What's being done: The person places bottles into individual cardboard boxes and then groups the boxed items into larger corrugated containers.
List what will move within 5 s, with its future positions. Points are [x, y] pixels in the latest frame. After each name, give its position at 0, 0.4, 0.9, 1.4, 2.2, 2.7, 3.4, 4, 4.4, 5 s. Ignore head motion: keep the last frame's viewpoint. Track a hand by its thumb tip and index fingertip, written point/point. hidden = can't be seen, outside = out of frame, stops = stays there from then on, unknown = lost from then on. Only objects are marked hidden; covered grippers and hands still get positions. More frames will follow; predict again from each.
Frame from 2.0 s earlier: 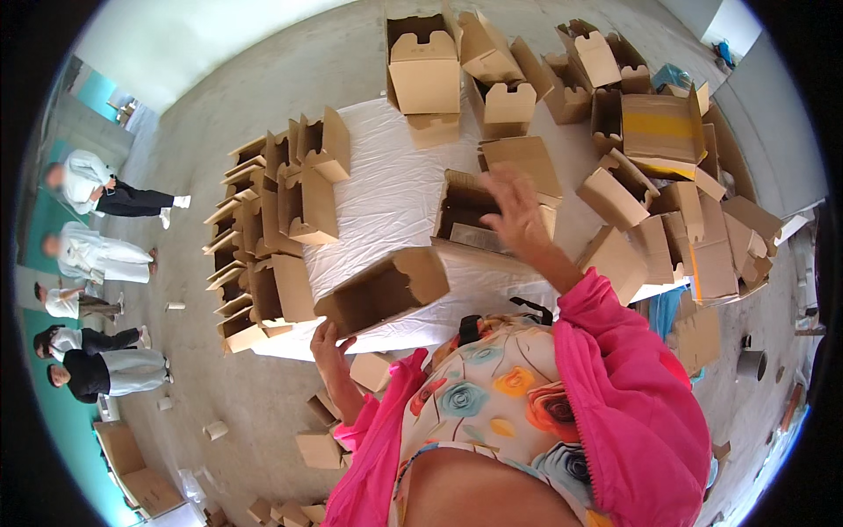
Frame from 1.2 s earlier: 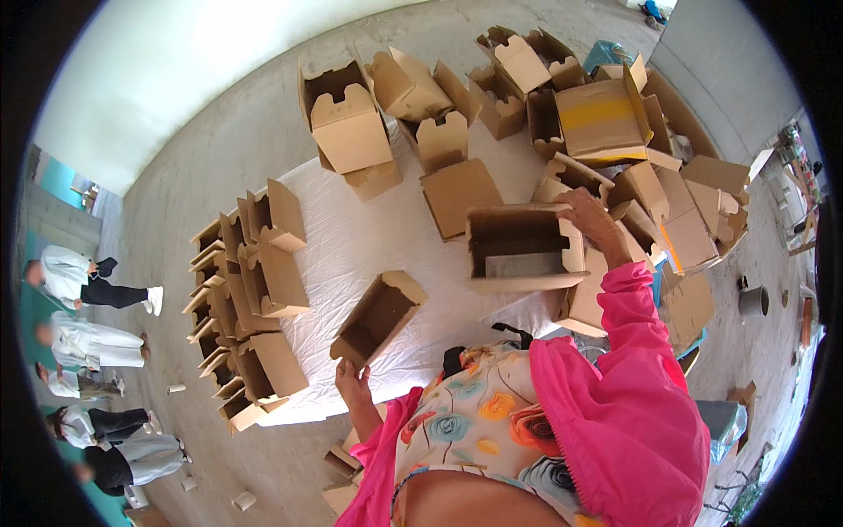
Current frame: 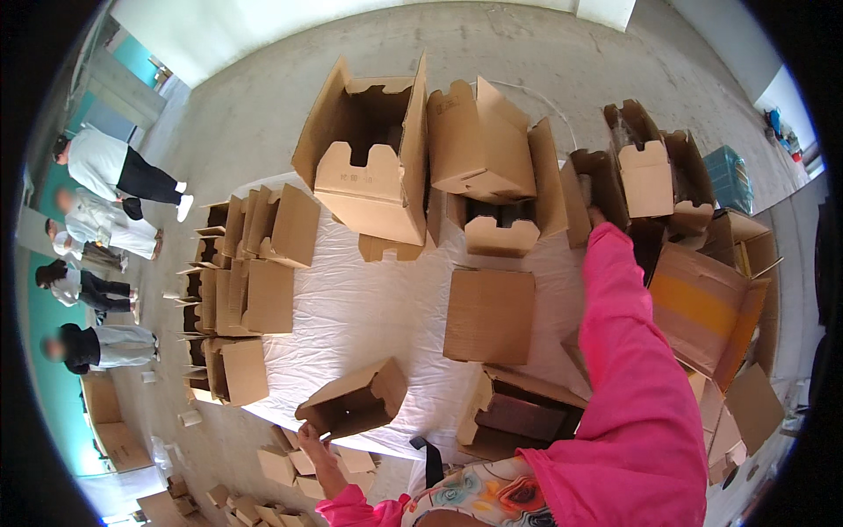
small brown cardboard box: [352, 401] [353, 395] [350, 386] [342, 422] [342, 422] [355, 406] [343, 415] [346, 403] [350, 400] [355, 393]
small brown cardboard box: [590, 195] [590, 187] [603, 203] [544, 388] [539, 360] [553, 365] stops
white bottle in plastic wrap: hidden hidden hidden [507, 384] outside [331, 419] [351, 410] [354, 400] hidden hidden
left hand: [310, 425]/[309, 421] [309, 419]/[309, 415] [306, 411]/[292, 408] [454, 417]/[443, 379] [490, 424]/[483, 358] [330, 422]/[319, 410] [319, 425]/[310, 409] [341, 424]/[322, 407] [340, 411]/[314, 392] [337, 387]/[326, 387]
right hand: [577, 207]/[582, 211] [574, 204]/[578, 198] [583, 224]/[592, 207] [529, 385]/[539, 355] outside/[557, 466] [360, 426]/[342, 401] [395, 411]/[378, 400] [392, 404]/[381, 381] [392, 393]/[376, 374] [393, 382]/[395, 366]

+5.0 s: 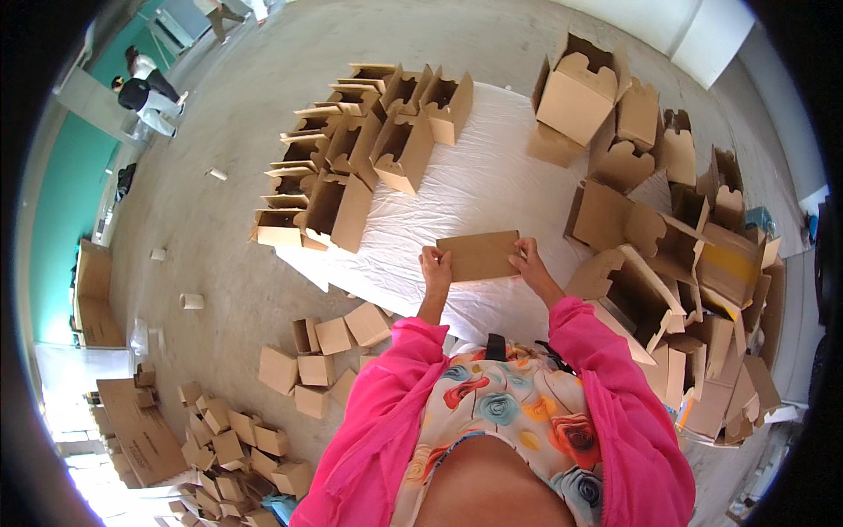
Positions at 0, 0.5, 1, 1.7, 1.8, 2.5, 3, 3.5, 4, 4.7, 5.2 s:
small brown cardboard box: [478, 257] [423, 247] [370, 213] [376, 215] [372, 215] [378, 215] [387, 216] stops
small brown cardboard box: [664, 244] [664, 244] [664, 244] [664, 244] [664, 244] [655, 240] [656, 226] [597, 206] [525, 240] [512, 247] [496, 253]
left hand: [449, 255]/[438, 251] [399, 266]/[384, 263] [378, 249]/[352, 248] [374, 242]/[357, 228] [371, 244]/[356, 228] [397, 247]/[355, 238] [527, 249]/[535, 225] [566, 208]/[578, 190] [474, 255]/[490, 223] [468, 260]/[471, 229] [460, 273]/[456, 243]
right hand: [511, 260]/[517, 245] [462, 237]/[458, 224] [395, 206]/[379, 183] [443, 258]/[443, 241] [480, 273]/[481, 256] [676, 264]/[690, 263] [684, 249]/[685, 256] [647, 243]/[647, 250] [576, 248]/[583, 263] [652, 216]/[655, 215] [677, 265]/[678, 258]

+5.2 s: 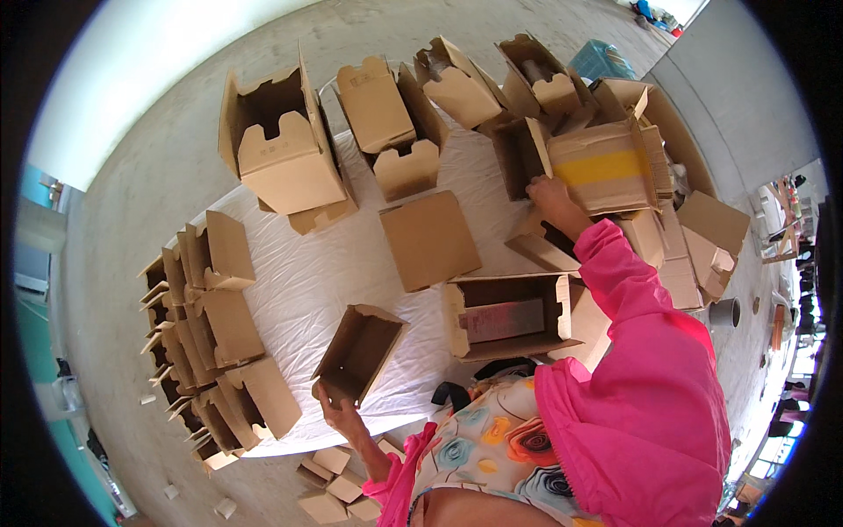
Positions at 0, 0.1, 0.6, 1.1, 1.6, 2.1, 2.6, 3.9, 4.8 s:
small brown cardboard box: [358, 354] [361, 353] [357, 357] [358, 363] [358, 353] [358, 359] [354, 373] [368, 373] [363, 365]
white bottle in plastic wrap: [532, 71] [532, 71] [536, 83] [539, 92] [543, 78] [548, 154] [345, 384] [372, 375] [367, 360]
right hand: [539, 201]/[536, 192] [534, 204]/[531, 198] [529, 64]/[534, 63] [536, 108]/[543, 109] [537, 67]/[534, 81] [560, 155]/[532, 148] [370, 392]/[346, 369] [410, 351]/[401, 343] [409, 353]/[395, 320]

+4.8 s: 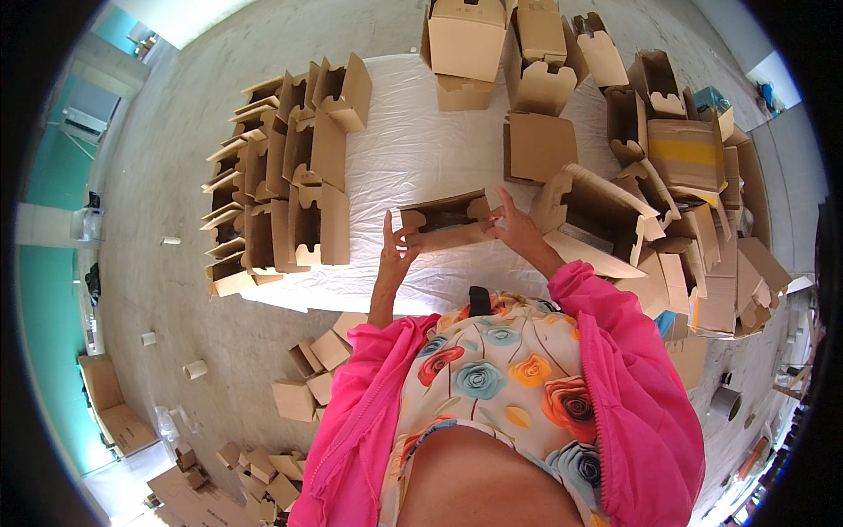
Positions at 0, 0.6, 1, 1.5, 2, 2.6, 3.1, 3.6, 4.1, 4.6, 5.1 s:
small brown cardboard box: [448, 221] [447, 223] [452, 222] [413, 188] [379, 114] [383, 99] stops
small brown cardboard box: [540, 30] [540, 30] [540, 30] [540, 30] [540, 30] [540, 30] [540, 30] [545, 24] [597, 35] [480, 172] [453, 219]
left hand: [419, 250]/[400, 216] [417, 243]/[414, 226] [421, 223]/[405, 221] [389, 202]/[369, 199] [377, 144]/[351, 150] [375, 145]/[354, 130] [412, 130]/[383, 100] [414, 157]/[404, 126] [453, 175]/[452, 152] [414, 148]/[419, 143] [429, 228]/[413, 200]
right hand: [491, 232]/[493, 195] [490, 230]/[482, 206] [487, 222]/[486, 203] [458, 173]/[447, 157] [406, 90]/[389, 81] [367, 126]/[365, 117] [445, 126]/[435, 108] [523, 48]/[561, 29] [610, 70]/[644, 64] [510, 240]/[548, 171] [480, 259]/[505, 209]

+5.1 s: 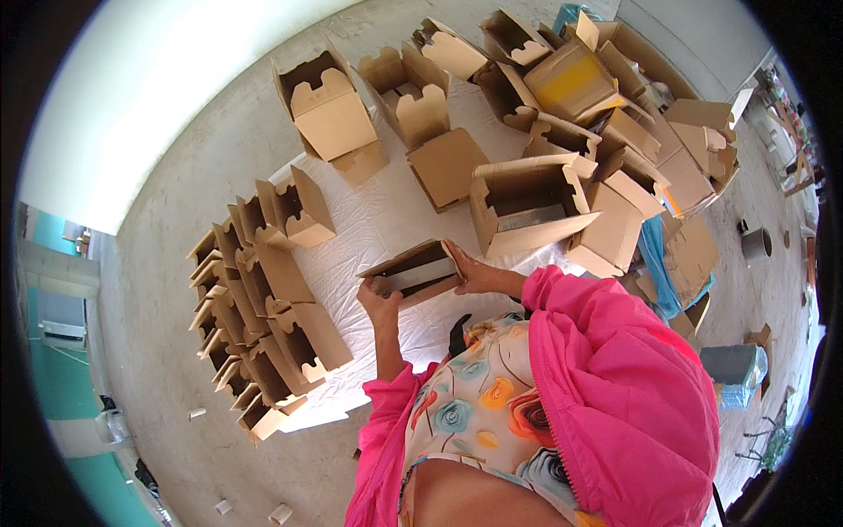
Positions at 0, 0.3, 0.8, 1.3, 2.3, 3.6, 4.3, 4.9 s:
small brown cardboard box: [411, 274] [416, 274] [410, 276] [406, 281] [414, 293] [417, 293] [419, 288] [408, 283]
small brown cardboard box: [450, 49] [450, 49] [450, 49] [450, 49] [473, 44] [433, 154] [442, 142] [442, 142]
white bottle in plastic wrap: hidden hidden hidden hidden [457, 33] [415, 157] [452, 98] [416, 274]
left hand: [398, 293]/[372, 278] [418, 301]/[373, 275] [366, 310]/[359, 300] [393, 307]/[369, 289] [407, 314]/[377, 295] [408, 311]/[378, 295] [391, 312]/[375, 291] [390, 317]/[374, 295]
right hand: [455, 293]/[448, 238] [443, 273]/[455, 245] [451, 249]/[457, 249] [444, 242]/[440, 224] [473, 49]/[470, 48] [421, 169]/[417, 151] [466, 86]/[468, 61] [426, 278]/[429, 249]

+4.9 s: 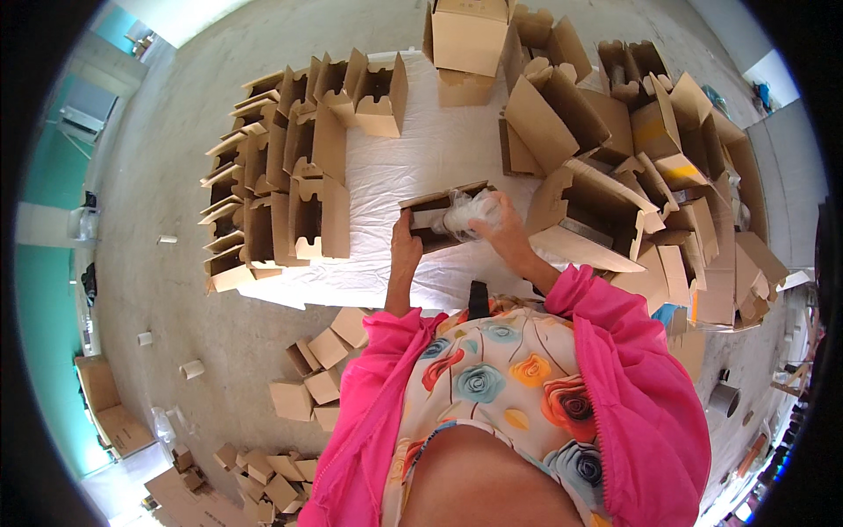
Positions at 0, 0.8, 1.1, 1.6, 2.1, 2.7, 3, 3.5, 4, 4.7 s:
small brown cardboard box: [445, 217] [450, 209] [454, 203] [450, 204] [450, 204] [455, 204] [444, 200] [361, 165] stops
white bottle in plastic wrap: [468, 213] [446, 220] [453, 215] [453, 215] [450, 199] hidden hidden hidden hidden hidden
left hand: [410, 239]/[407, 209] [415, 226]/[410, 203] [420, 227]/[414, 203] [423, 225]/[416, 207] [420, 224]/[410, 193] [425, 204]/[409, 202] [417, 208]/[396, 194] [366, 195]/[353, 195] [358, 191]/[351, 193] [382, 220]/[361, 220]
right hand: [472, 222]/[490, 199] [480, 221]/[480, 212] [486, 201]/[489, 181] [490, 231]/[490, 205] [488, 209]/[486, 175] [491, 207]/[490, 187] [483, 206]/[479, 182] [376, 135]/[357, 126] [367, 163]/[362, 156] [623, 92]/[620, 88]

